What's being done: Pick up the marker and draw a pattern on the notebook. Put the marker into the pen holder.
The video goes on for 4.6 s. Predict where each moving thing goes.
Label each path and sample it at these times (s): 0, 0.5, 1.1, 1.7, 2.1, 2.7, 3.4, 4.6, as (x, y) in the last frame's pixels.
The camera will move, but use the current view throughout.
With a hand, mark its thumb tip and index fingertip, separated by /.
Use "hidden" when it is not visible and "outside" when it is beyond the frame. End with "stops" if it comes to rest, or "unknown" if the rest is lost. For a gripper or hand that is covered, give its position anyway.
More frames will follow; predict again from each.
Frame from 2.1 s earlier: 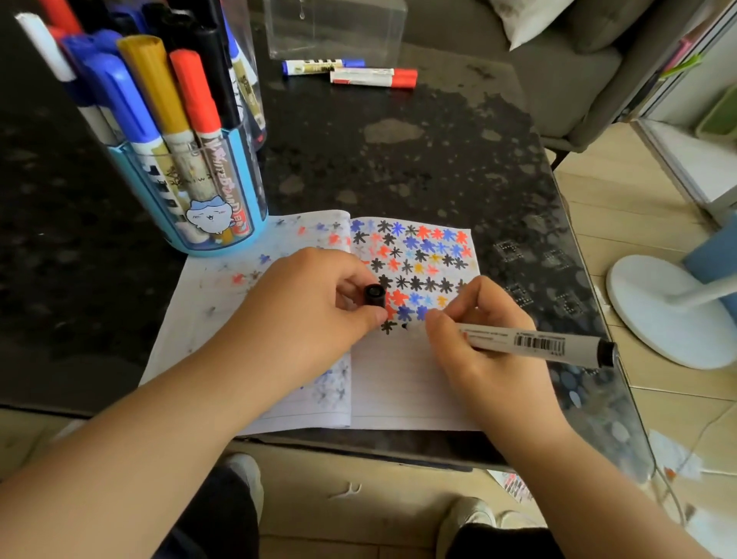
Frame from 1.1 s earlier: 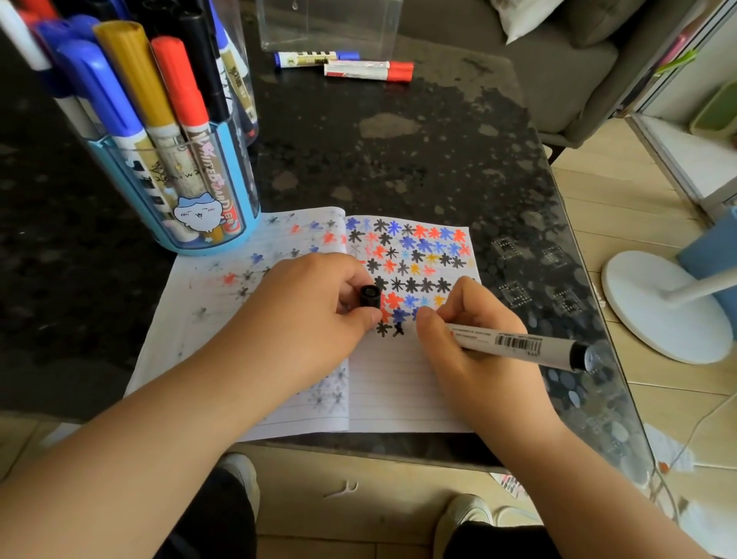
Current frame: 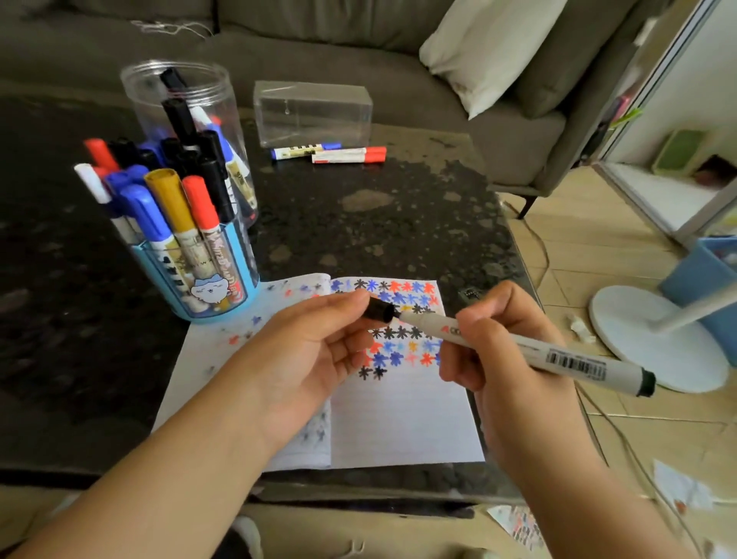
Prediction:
white marker with black end: (527, 352) (544, 348) (538, 338) (330, 294) (242, 257) hidden hidden hidden
black marker cap: (379, 310) (412, 323) (426, 358) (276, 261) (224, 187) (218, 37) hidden hidden
red and white marker: (348, 158) (348, 158) (348, 158) (348, 158) (348, 158) (348, 158) (348, 158) (359, 176)
red marker cap: (375, 158) (375, 158) (375, 158) (375, 158) (375, 158) (375, 158) (375, 158) (386, 183)
left hand: (372, 302)/(386, 302) (404, 321)/(417, 316) (424, 340)/(440, 386) (303, 263)/(307, 267) (228, 180)/(224, 163) (85, 25)/(98, 46) (358, 121)/(351, 109) (361, 195)/(352, 175)
right hand: (458, 316)/(469, 338) (465, 314)/(485, 343) (453, 321)/(494, 354) (374, 313)/(375, 287) (232, 237)/(218, 217) (209, 41)/(218, 35) (389, 170)/(388, 167) (373, 182)/(374, 178)

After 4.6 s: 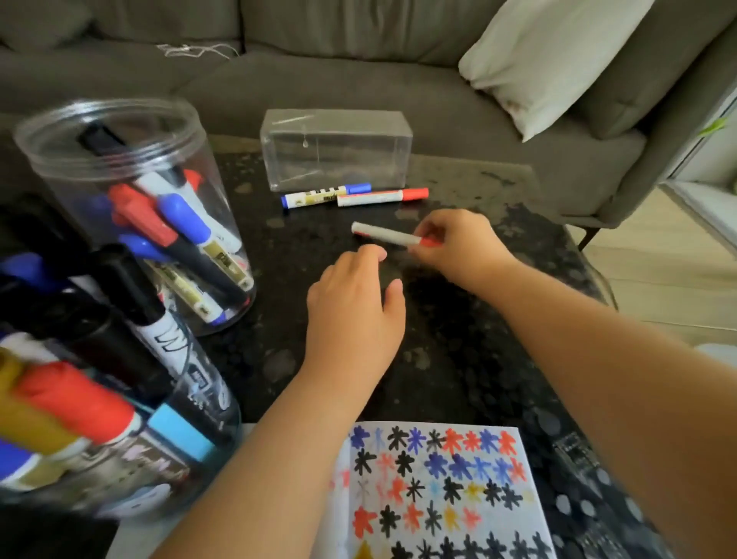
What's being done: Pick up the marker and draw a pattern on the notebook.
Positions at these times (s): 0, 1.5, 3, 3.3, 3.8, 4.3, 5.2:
red and white marker: (394, 236) outside outside outside outside outside outside
red marker cap: (430, 242) outside outside outside outside outside outside
left hand: (398, 277)/(385, 244) outside outside outside outside outside outside
right hand: (412, 244)/(414, 237) outside outside outside outside outside outside

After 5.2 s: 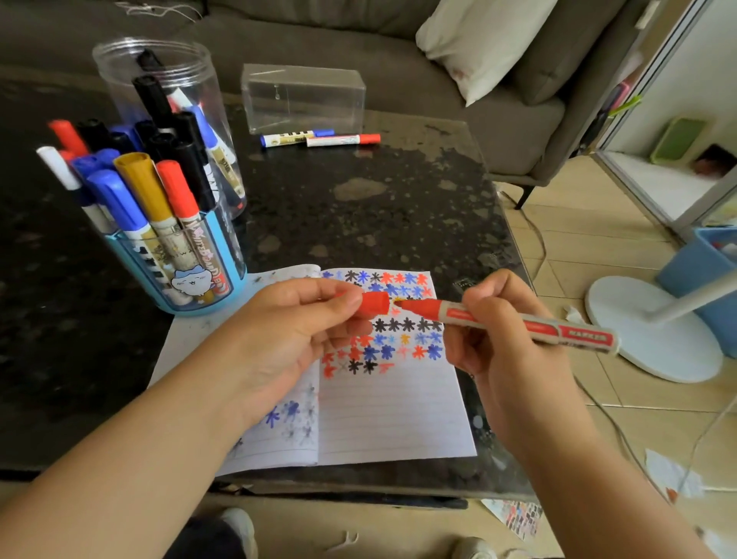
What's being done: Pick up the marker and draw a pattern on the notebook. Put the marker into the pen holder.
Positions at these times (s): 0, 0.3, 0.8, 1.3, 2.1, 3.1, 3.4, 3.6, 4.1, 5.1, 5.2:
red and white marker: (512, 325) (495, 302) (471, 293) (330, 277) outside (210, 98) (217, 123) stops
red marker cap: (371, 304) (400, 310) (389, 311) (290, 253) outside (208, 97) stops
red and white marker: (343, 139) (343, 139) (343, 139) (343, 139) (343, 139) (343, 139) (343, 139) (343, 139) (356, 152) (397, 332) (390, 341)
red marker cap: (370, 138) (370, 138) (370, 138) (370, 138) (370, 138) (370, 138) (370, 138) (370, 138) (380, 152) (374, 253) (373, 265)
left hand: (363, 301)/(372, 294) (392, 314)/(397, 320) (386, 311)/(394, 357) (298, 247)/(277, 275) (36, 14)/outside (366, 171)/(362, 154) (360, 184)/(354, 166) (352, 187)/(346, 169) (357, 185)/(353, 166) (374, 240)/(421, 243) (376, 254)/(416, 263)
right hand: (463, 294)/(473, 320) (435, 279)/(459, 316) (412, 273)/(445, 312) (328, 301)/(311, 232) outside (404, 179)/(407, 166) (373, 155)/(376, 138) (361, 144)/(359, 136) (371, 153)/(369, 147) (387, 271)/(356, 307) (382, 273)/(366, 316)

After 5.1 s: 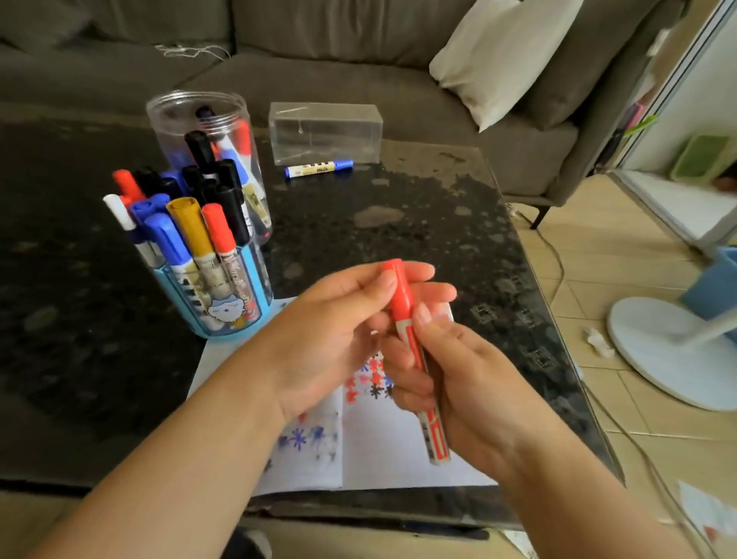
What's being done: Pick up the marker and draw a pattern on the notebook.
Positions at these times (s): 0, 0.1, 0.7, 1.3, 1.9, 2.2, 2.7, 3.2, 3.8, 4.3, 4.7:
red and white marker: (419, 363) (413, 371) (407, 360) (512, 370) (501, 388) (493, 388) (494, 391) (493, 392) (548, 362) (562, 361) (559, 365)
red marker cap: (397, 288) (397, 299) (367, 296) (379, 347) (385, 370) (388, 371) (386, 371) (385, 371) (403, 328) (447, 351) (467, 372)
left hand: (398, 277)/(441, 279) (399, 290)/(437, 297) (375, 275)/(399, 292) (400, 354)/(393, 353) (406, 383)/(405, 370) (404, 382)/(402, 374) (404, 380)/(402, 373) (405, 377)/(405, 370) (397, 326)/(404, 319) (436, 351)/(448, 341) (463, 365)/(477, 407)
right hand: (409, 304)/(381, 339) (404, 306)/(390, 346) (397, 352)/(396, 390) (462, 382)/(438, 363) (433, 371)/(456, 391) (431, 372)/(458, 396) (433, 374)/(466, 399) (429, 376)/(458, 402) (495, 336)/(485, 351) (505, 326)/(523, 364) (501, 331)/(526, 376)

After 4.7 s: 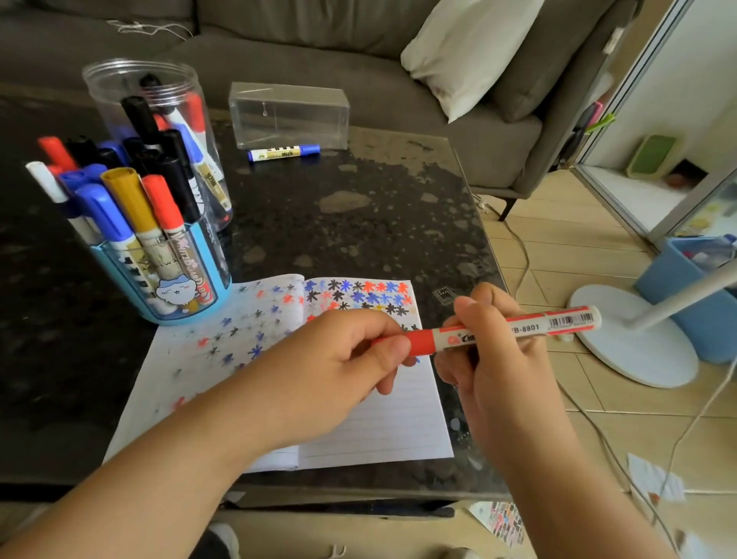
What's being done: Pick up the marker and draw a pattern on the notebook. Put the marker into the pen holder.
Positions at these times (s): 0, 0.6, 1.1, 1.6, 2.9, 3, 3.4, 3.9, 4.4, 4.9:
red and white marker: (501, 330) (460, 339) (318, 311) (256, 309) hidden hidden hidden hidden hidden hidden
red marker cap: (417, 342) (376, 348) (275, 279) (261, 251) hidden hidden hidden hidden hidden hidden
blue and white marker: (280, 152) (280, 152) (280, 152) (280, 152) (280, 152) (280, 152) (280, 152) (280, 152) (282, 160) (333, 191)
blue marker cap: (310, 150) (310, 150) (310, 150) (310, 150) (310, 150) (310, 150) (310, 150) (310, 150) (306, 157) (362, 181)
left hand: (414, 337)/(426, 376) (385, 344)/(381, 376) (297, 280)/(299, 296) (230, 262)/(226, 259) (72, 10)/outside (154, 24)/(169, 2) (326, 193)/(328, 181) (314, 197)/(312, 180) (314, 199)/(313, 180) (305, 187)/(311, 173)
right hand: (452, 303)/(474, 345) (409, 310)/(428, 350) (385, 302)/(396, 280) (242, 279)/(234, 212) (207, 43)/(198, 31) (274, 83)/(269, 72) (373, 194)/(370, 189) (325, 169)/(322, 146) (302, 156)/(300, 145) (344, 191)/(346, 185)

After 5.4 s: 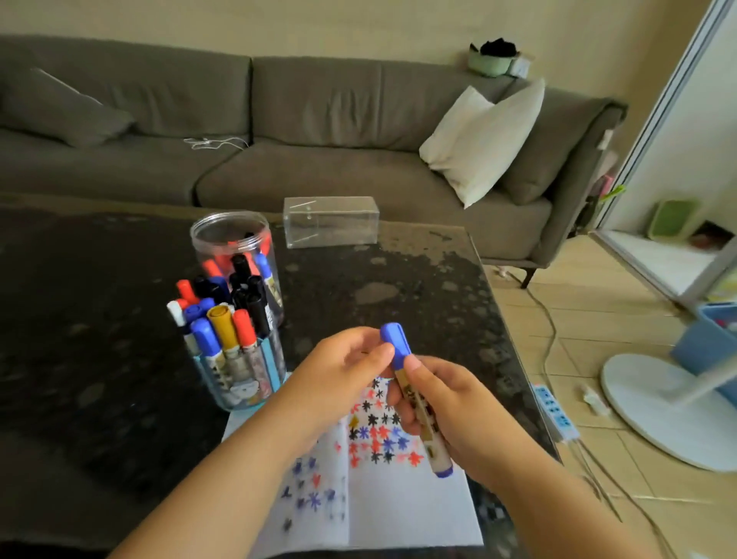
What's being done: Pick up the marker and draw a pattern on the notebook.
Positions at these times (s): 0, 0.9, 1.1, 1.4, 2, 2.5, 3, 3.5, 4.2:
blue and white marker: (419, 406) (400, 428) (397, 433) (413, 472) (446, 472) (494, 451) (493, 452) (483, 454) (487, 457)
blue marker cap: (396, 343) (386, 398) (384, 404) (386, 405) (352, 395) (389, 437) (397, 445) stops
left hand: (391, 344)/(402, 339) (394, 395)/(405, 391) (396, 399)/(398, 395) (389, 397)/(415, 404) (361, 382)/(366, 382) (399, 441)/(399, 426) (413, 453)/(410, 440) stops
right hand: (403, 354)/(380, 384) (392, 412)/(387, 440) (389, 421)/(390, 451) (394, 416)/(388, 457) (427, 434)/(417, 456) (465, 450)/(450, 429) (452, 424)/(449, 446) (439, 438)/(455, 457) (444, 445)/(465, 465)

